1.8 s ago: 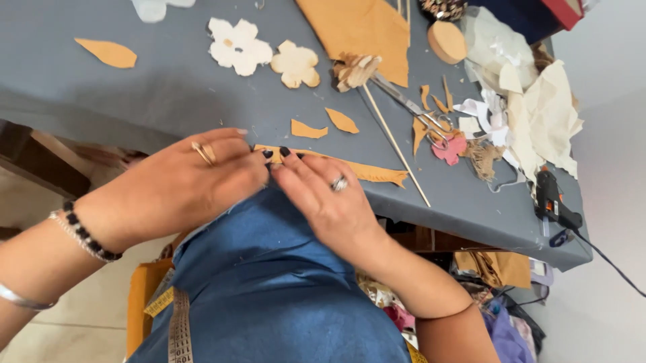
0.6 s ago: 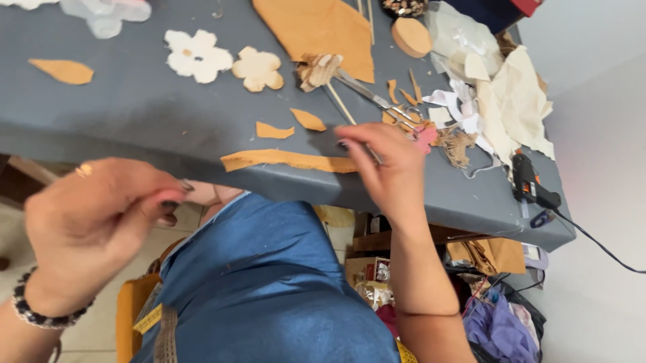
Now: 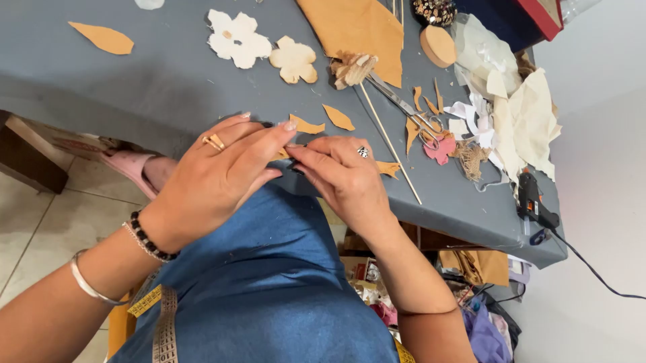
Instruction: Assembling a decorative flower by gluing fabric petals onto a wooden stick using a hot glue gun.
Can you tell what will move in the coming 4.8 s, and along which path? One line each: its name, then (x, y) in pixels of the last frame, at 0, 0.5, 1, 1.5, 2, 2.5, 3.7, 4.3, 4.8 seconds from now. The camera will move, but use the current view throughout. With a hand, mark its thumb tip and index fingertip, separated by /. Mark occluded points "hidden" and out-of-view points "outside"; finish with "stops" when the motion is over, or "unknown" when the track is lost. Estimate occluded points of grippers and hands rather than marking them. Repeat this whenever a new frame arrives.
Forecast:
long tan fabric strip: (286, 153) (341, 163) (470, 245) (461, 267) (480, 258) (528, 265) (535, 237) stops
black hot glue gun: (532, 203) (532, 203) (532, 203) (532, 203) (532, 203) (564, 216) (588, 294) (573, 283) (573, 278)
left hand: (281, 171)/(286, 129) (320, 203)/(293, 122) (462, 260)/(470, 245) (467, 261)/(467, 270) (473, 255)/(482, 252) (523, 257)/(518, 259) (523, 223)/(530, 227) (521, 225)/(527, 228) (519, 226)/(524, 229)
right hand: (300, 165)/(292, 147) (363, 174)/(363, 164) (480, 264)/(482, 251) (499, 282)/(499, 265) (564, 244)/(582, 212) (569, 239)/(564, 217) (564, 295)/(565, 280) (552, 286)/(557, 275) (554, 283)/(561, 273)

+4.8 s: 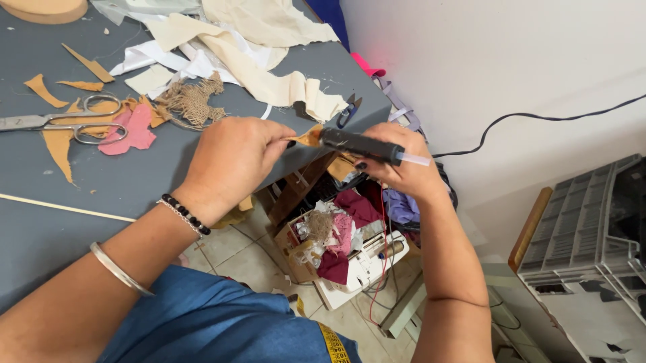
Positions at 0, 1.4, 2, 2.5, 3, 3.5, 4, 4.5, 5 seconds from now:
long tan fabric strip: (304, 138) (254, 204) (174, 247) (138, 260) (127, 257) (137, 266) (137, 271) (139, 300) outside
black hot glue gun: (361, 145) (306, 69) (306, 82) stops
left hand: (279, 140)/(291, 136) (228, 217)/(243, 206) (154, 276)/(164, 267) (111, 287)/(112, 269) (96, 284)/(107, 272) (78, 336)/(77, 299) (43, 359)/(62, 348) outside outside
right hand: (356, 161)/(361, 143) (330, 89)/(314, 56) (169, 267)/(175, 243) (164, 239)/(172, 241) (195, 242)/(161, 217) (199, 202)/(206, 200) (240, 181)/(236, 187) (244, 218)/(242, 218) (266, 258)/(259, 252)

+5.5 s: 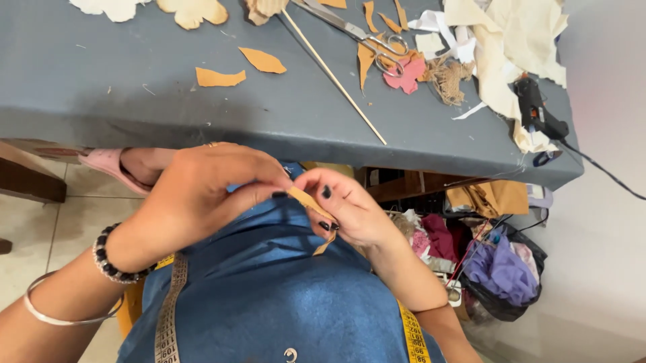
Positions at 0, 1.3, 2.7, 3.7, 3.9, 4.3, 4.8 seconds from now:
long tan fabric strip: (315, 209) (270, 167) (344, 99) (331, 63) (330, 68) (266, 141) (295, 191)
fabric flower on wooden stick: (282, 12) (282, 12) (387, 1) outside (409, 3) (331, 23) (307, 47)
left hand: (280, 190)/(287, 186) (250, 159)/(265, 153) (343, 121)/(349, 94) (333, 23)/(352, 6) (306, 10)/(306, 3) (279, 105)/(279, 95) (306, 170)/(319, 161)
right hand: (324, 188)/(290, 190) (315, 75)/(310, 58) (361, 92)/(361, 84) (382, 95)/(380, 77) (371, 92)/(365, 81) (358, 77)/(354, 67) (339, 148)/(341, 140)

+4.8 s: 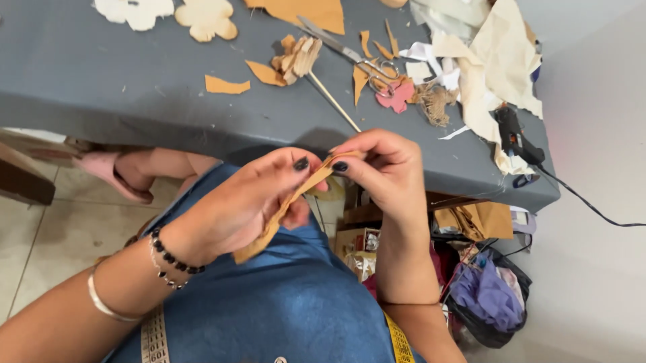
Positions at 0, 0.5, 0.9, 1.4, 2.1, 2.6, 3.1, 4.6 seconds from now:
long tan fabric strip: (295, 198) (320, 212) (295, 195) (284, 190) (446, 209) (454, 137) (464, 139) (503, 157)
black hot glue gun: (515, 137) (515, 137) (515, 137) (515, 137) (515, 137) (517, 135) (608, 121) (530, 206)
left hand: (307, 178)/(319, 171) (263, 222)/(266, 213) (255, 190)/(251, 177) (263, 195)/(262, 185) (418, 199)/(426, 186) (407, 122)/(415, 111) (427, 123)/(438, 113) (468, 164)/(482, 144)
right hand: (338, 160)/(339, 153) (388, 198)/(392, 194) (344, 199)/(345, 197) (354, 139)/(347, 125) (474, 218)/(465, 213) (541, 165)/(528, 131) (589, 144)/(604, 126) (507, 214)/(524, 201)

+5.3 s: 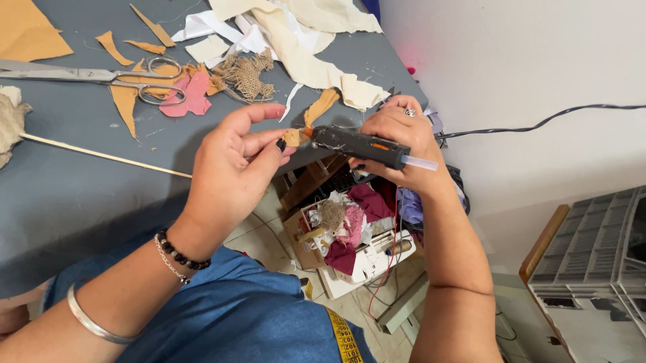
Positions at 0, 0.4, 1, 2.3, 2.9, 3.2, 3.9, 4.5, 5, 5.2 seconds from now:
long tan fabric strip: (311, 117) (308, 116) (307, 116) (232, 95) (120, 251) (149, 235) (214, 164) (219, 187) (214, 182) (224, 176)
black hot glue gun: (359, 146) (352, 146) (353, 145) (357, 68) stops
left hand: (276, 144)/(282, 115) (272, 142)/(276, 110) (278, 141)/(286, 112) (184, 96)/(187, 27) outside (20, 283)/(23, 193) (193, 198)/(189, 172) (126, 193)/(144, 180) (134, 229)/(147, 191) (101, 242)/(134, 198)
right hand: (351, 160)/(360, 139) (344, 163)/(355, 140) (350, 165)/(356, 138) (386, 59)/(367, 33) (183, 228)/(159, 222) (167, 250)/(147, 225) (201, 177)/(193, 160) (210, 195)/(203, 184) (214, 184)/(207, 180) (219, 183)/(211, 176)

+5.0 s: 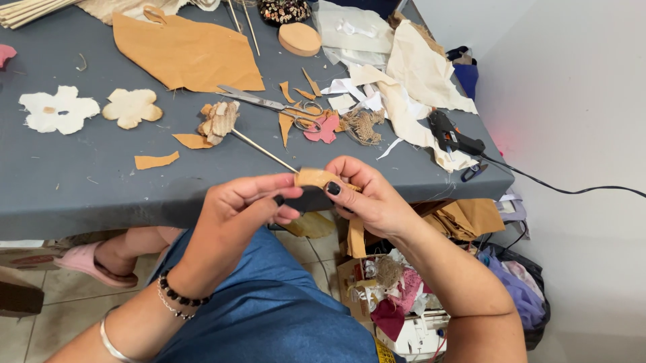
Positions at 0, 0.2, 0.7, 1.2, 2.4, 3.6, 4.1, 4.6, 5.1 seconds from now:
long tan fabric strip: (333, 184) (338, 183) (324, 202) (334, 183) (304, 179) (271, 167) (289, 167) (288, 202) (275, 203)
fabric flower on wooden stick: (229, 128) (229, 128) (229, 128) (229, 128) (224, 132) (237, 153) (235, 147) (230, 143) (239, 143)
left hand: (280, 197)/(291, 177) (260, 199)/(281, 179) (293, 201)/(296, 194) (275, 186)/(281, 176) (200, 186)/(222, 172) (219, 192)/(225, 155) (219, 183)/(221, 157) (219, 181)/(216, 162) (220, 180)/(222, 161)
right hand: (331, 186)/(324, 184) (334, 186)/(328, 182) (319, 214)/(314, 199) (352, 185)/(340, 180) (331, 183)/(319, 173) (285, 153)/(274, 152) (295, 170)/(276, 142) (258, 164)/(249, 159) (255, 161)/(246, 164)

